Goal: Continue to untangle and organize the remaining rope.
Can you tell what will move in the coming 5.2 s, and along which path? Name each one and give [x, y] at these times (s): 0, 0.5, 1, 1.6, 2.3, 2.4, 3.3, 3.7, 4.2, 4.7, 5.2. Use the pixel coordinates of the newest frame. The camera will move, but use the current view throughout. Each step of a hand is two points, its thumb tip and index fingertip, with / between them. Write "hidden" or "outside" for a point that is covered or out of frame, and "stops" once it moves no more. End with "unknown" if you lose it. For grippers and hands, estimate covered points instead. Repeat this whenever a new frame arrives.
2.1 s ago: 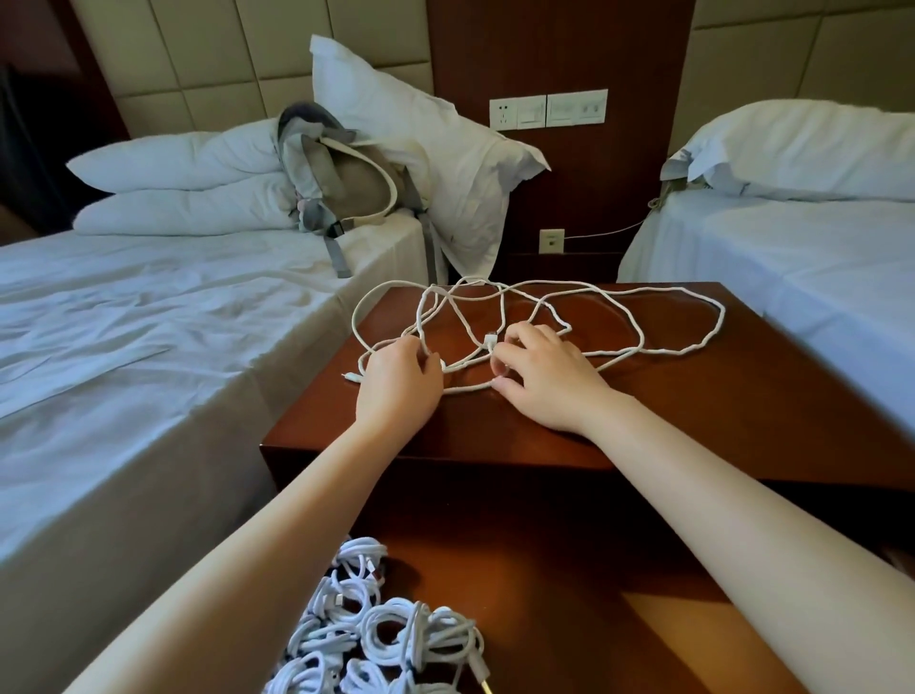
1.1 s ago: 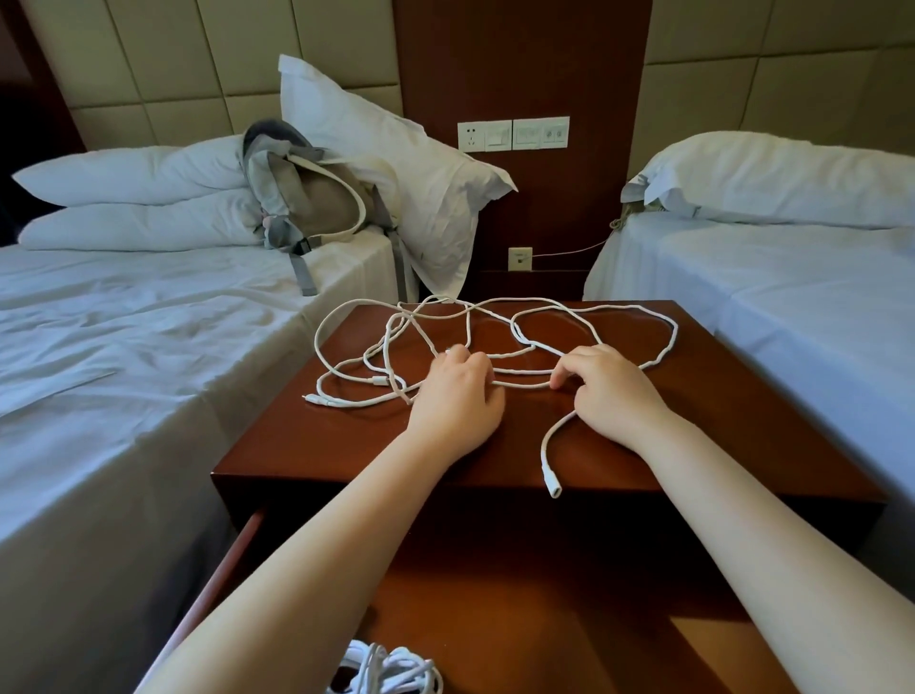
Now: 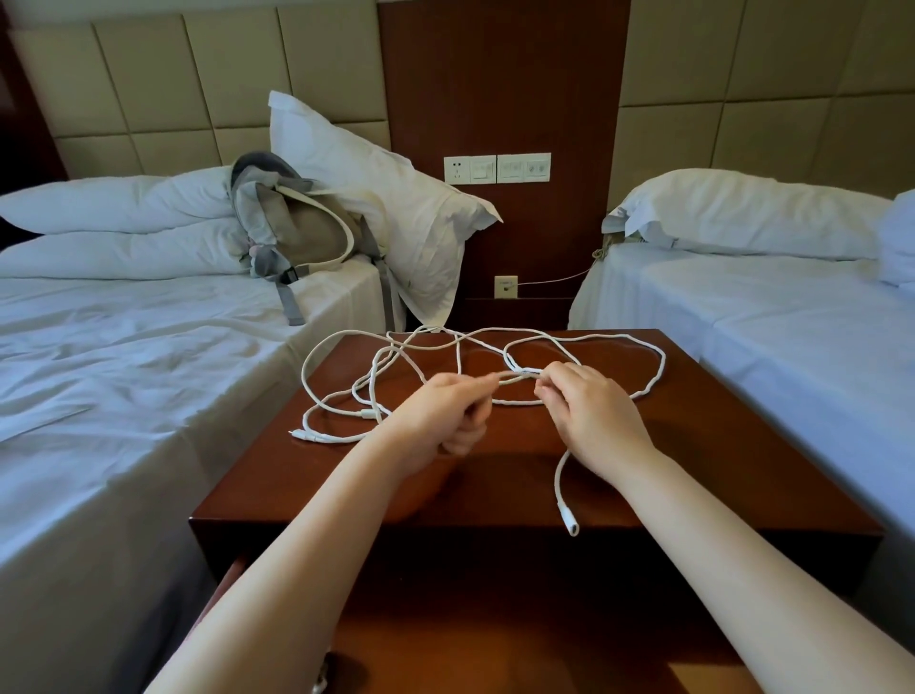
thick white charging cable: [512, 376] [466, 290] [501, 368] [431, 384] [486, 369] [497, 366] [483, 379] [433, 387] [479, 383] [511, 387] [476, 337]
left hand: [495, 374]/[473, 417] [408, 297]/[408, 345] [519, 343]/[520, 378] [366, 294]/[394, 299] [449, 347]/[452, 377] [471, 355]/[471, 389] [481, 308]/[481, 334] [386, 294]/[425, 310] [413, 347]/[410, 338] [517, 410]/[489, 446] [467, 320]/[452, 359]
right hand: [539, 382]/[536, 386] [550, 384]/[557, 342] [494, 339]/[486, 318] [463, 422]/[488, 450] [515, 356]/[517, 368] [524, 349]/[527, 358] [458, 413]/[470, 436] [465, 413]/[467, 430] [508, 378]/[514, 394] [526, 361]/[523, 370] [510, 383]/[517, 390]

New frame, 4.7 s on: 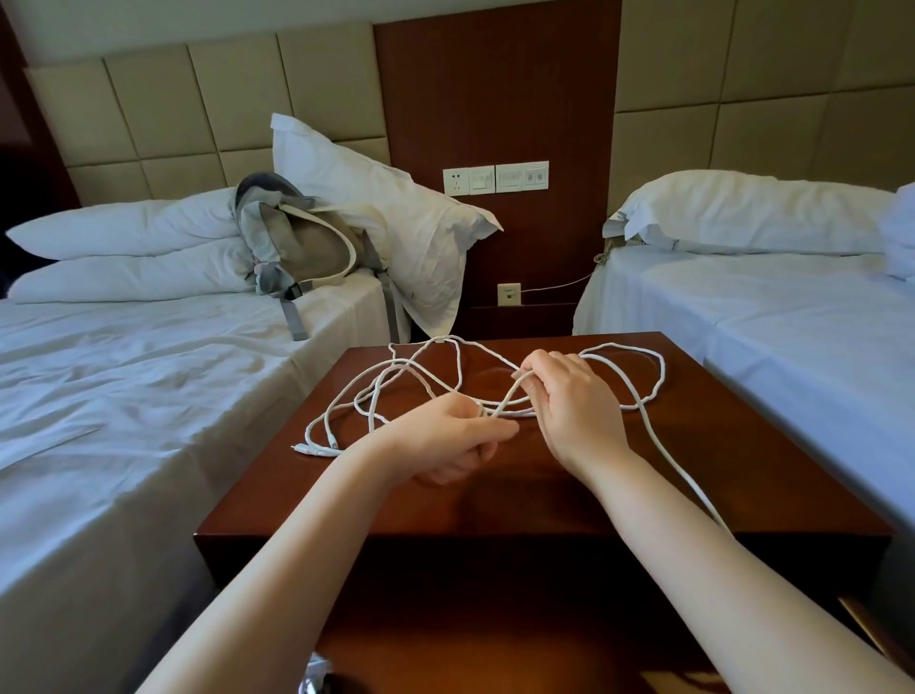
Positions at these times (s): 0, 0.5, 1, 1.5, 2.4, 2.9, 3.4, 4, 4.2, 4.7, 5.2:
thick white charging cable: [508, 395] [471, 346] [460, 327] [498, 381] [447, 350] [380, 335] [417, 365] [380, 302] [366, 310] [378, 319] [364, 292]
thin kinked white cable: [489, 358] [489, 358] [489, 358] [489, 358] [489, 358] [489, 358] [489, 358] [499, 399] [497, 397] [468, 403] [482, 393]
left hand: [514, 417]/[487, 454] [458, 330]/[443, 369] [421, 335]/[414, 373] [520, 374]/[521, 403] [400, 287]/[406, 306] [388, 319]/[424, 341] [449, 375]/[436, 403] [383, 300]/[377, 347] [367, 313]/[375, 361] [389, 308]/[403, 356] [353, 297]/[378, 339]
right hand: [522, 369]/[520, 377] [508, 391]/[516, 398] [516, 365]/[519, 336] [519, 360]/[508, 372] [500, 379]/[502, 401] [486, 402]/[484, 406] [488, 391]/[492, 387] [573, 358]/[572, 382] [563, 363]/[561, 365] [455, 402]/[466, 383] [523, 379]/[508, 351]

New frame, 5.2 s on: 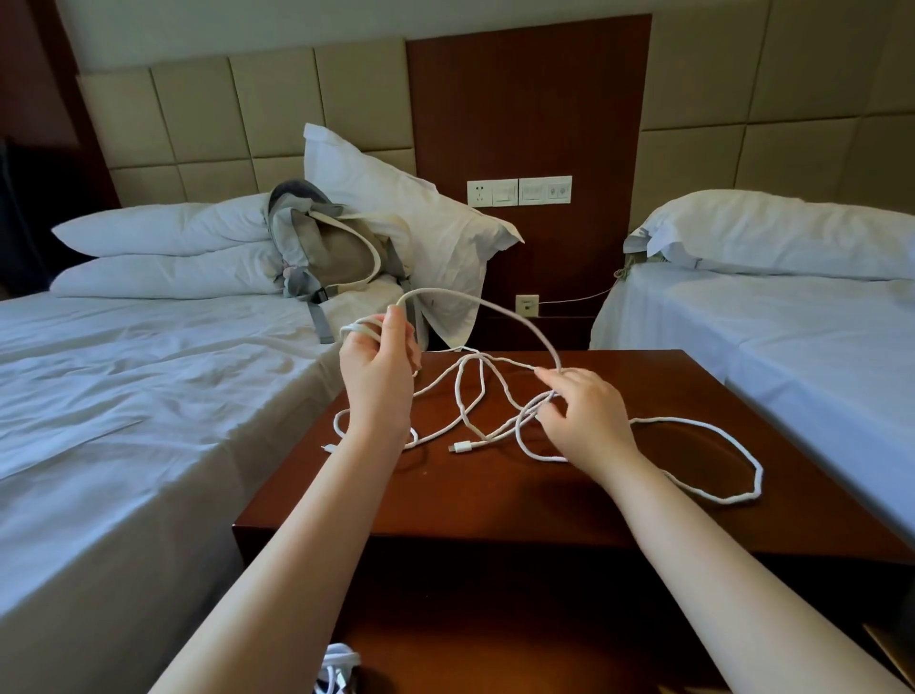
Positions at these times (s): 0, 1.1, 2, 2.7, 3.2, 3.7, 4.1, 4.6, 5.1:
thick white charging cable: [400, 302] [496, 384] [445, 363] [431, 363] [450, 376] [498, 390] [486, 419] [486, 406] [495, 421]
thin kinked white cable: [508, 403] [550, 414] [527, 403] [484, 389] [496, 381] stops
left hand: [392, 307]/[415, 348] [527, 408]/[515, 411] [468, 371]/[483, 391] [448, 373]/[463, 393] [456, 386]/[451, 423] [515, 419]/[499, 447] [515, 427]/[489, 444] [509, 403]/[500, 426] [522, 390]/[508, 415]
right hand: [548, 392]/[534, 363] [565, 383]/[564, 377] [574, 416]/[551, 409] [537, 382]/[515, 362] [555, 297]/[555, 293] [546, 359]/[551, 357] [511, 371]/[497, 385] [498, 373]/[504, 412] [514, 371]/[504, 400]

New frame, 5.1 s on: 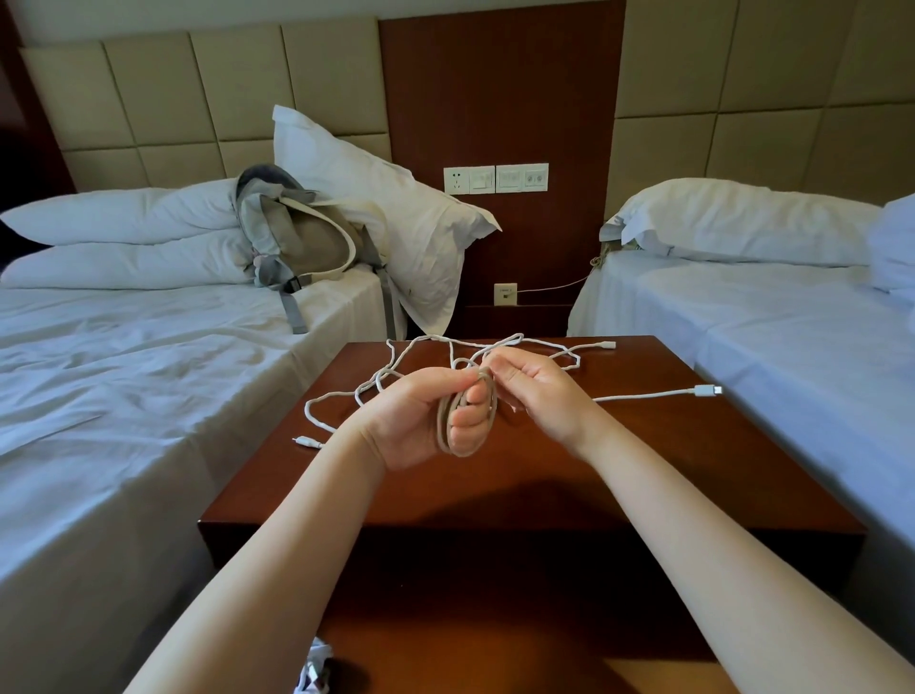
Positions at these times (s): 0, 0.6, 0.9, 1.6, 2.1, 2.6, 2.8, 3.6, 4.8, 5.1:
thick white charging cable: [466, 408] [465, 415] [475, 388] [466, 365] [415, 356] [432, 334] [463, 341] [520, 417] [427, 309] [495, 356]
left hand: [492, 376]/[478, 401] [446, 356]/[460, 388] [454, 329]/[476, 367] [435, 332]/[453, 365] [368, 327]/[392, 363] [385, 305]/[410, 343] [424, 301]/[443, 339] [529, 380]/[527, 423] [396, 291]/[407, 316] [488, 318]/[469, 348]
right hand: [486, 357]/[475, 387] [463, 381]/[486, 409] [486, 351]/[494, 384] [485, 338]/[482, 373] [442, 395]/[444, 426] [451, 387]/[476, 430] [473, 371]/[502, 404] [520, 319]/[531, 354] [461, 369]/[485, 413] [501, 352]/[497, 377]

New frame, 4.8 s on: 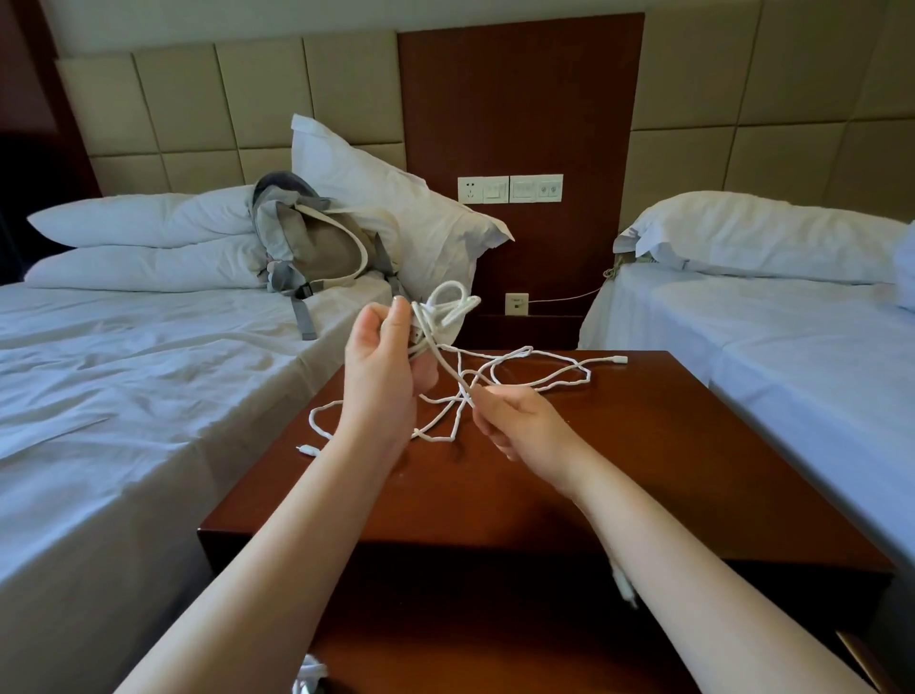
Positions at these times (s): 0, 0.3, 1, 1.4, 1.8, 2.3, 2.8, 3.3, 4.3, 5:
thick white charging cable: [433, 321] [502, 370] [467, 383] [427, 359] [441, 346] [492, 408] [445, 372] [462, 358] [484, 365] [482, 385]
left hand: [403, 302]/[413, 327] [495, 332]/[475, 362] [453, 355]/[451, 381] [400, 338]/[411, 362] [412, 319]/[419, 347] [489, 374]/[469, 396] [426, 339]/[420, 373] [445, 336]/[469, 351] [481, 369]/[488, 353] [481, 393]/[476, 365]
right hand: [466, 382]/[490, 429] [509, 366]/[503, 391] [513, 339]/[510, 387] [438, 407]/[448, 444] [469, 399]/[484, 441] [518, 366]/[529, 392] [465, 383]/[463, 400] [466, 374]/[481, 375] [500, 357]/[489, 374] [507, 367]/[500, 374]

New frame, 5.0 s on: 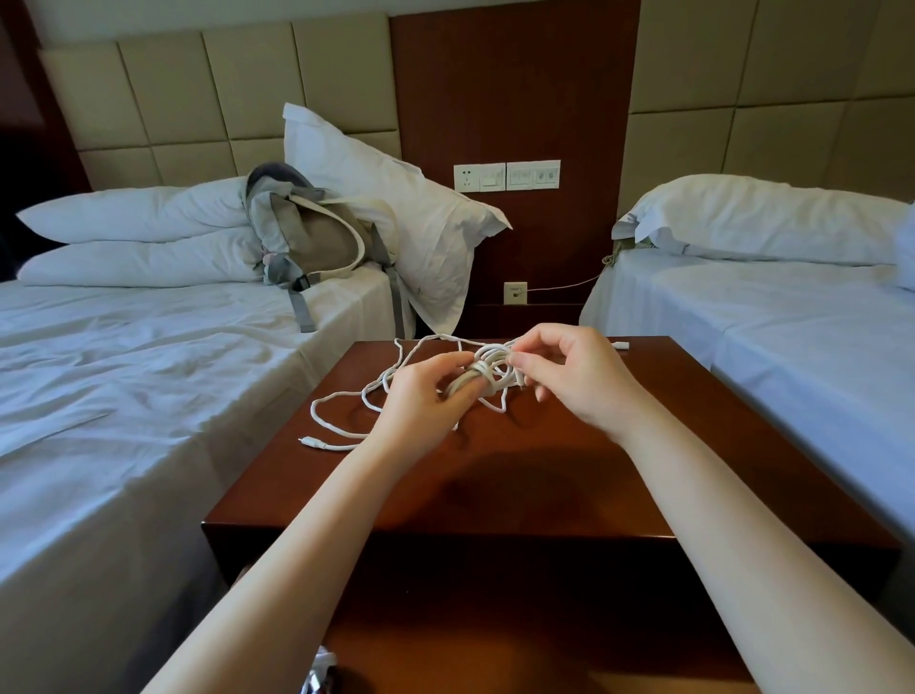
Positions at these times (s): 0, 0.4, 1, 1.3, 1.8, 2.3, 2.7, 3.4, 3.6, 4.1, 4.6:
thick white charging cable: [485, 372] [490, 370] [485, 365] [489, 368] [476, 366] [473, 368] [470, 371] [476, 375] [475, 378] [471, 372] [465, 377]
left hand: [484, 380]/[478, 352] [492, 378]/[496, 361] [477, 351]/[491, 358] [478, 349]/[494, 378] [463, 345]/[486, 376] [460, 347]/[481, 379] [458, 348]/[478, 381] [465, 353]/[477, 387] [465, 356]/[477, 390] [460, 349]/[480, 380] [454, 352]/[473, 382]
right hand: [510, 354]/[502, 361] [514, 347]/[508, 351] [505, 346]/[502, 345] [517, 338]/[501, 324] [500, 388]/[487, 327] [497, 375]/[483, 328] [497, 383]/[500, 356] [493, 389]/[493, 381] [490, 392]/[499, 363] [489, 380]/[487, 357] [486, 381]/[477, 357]

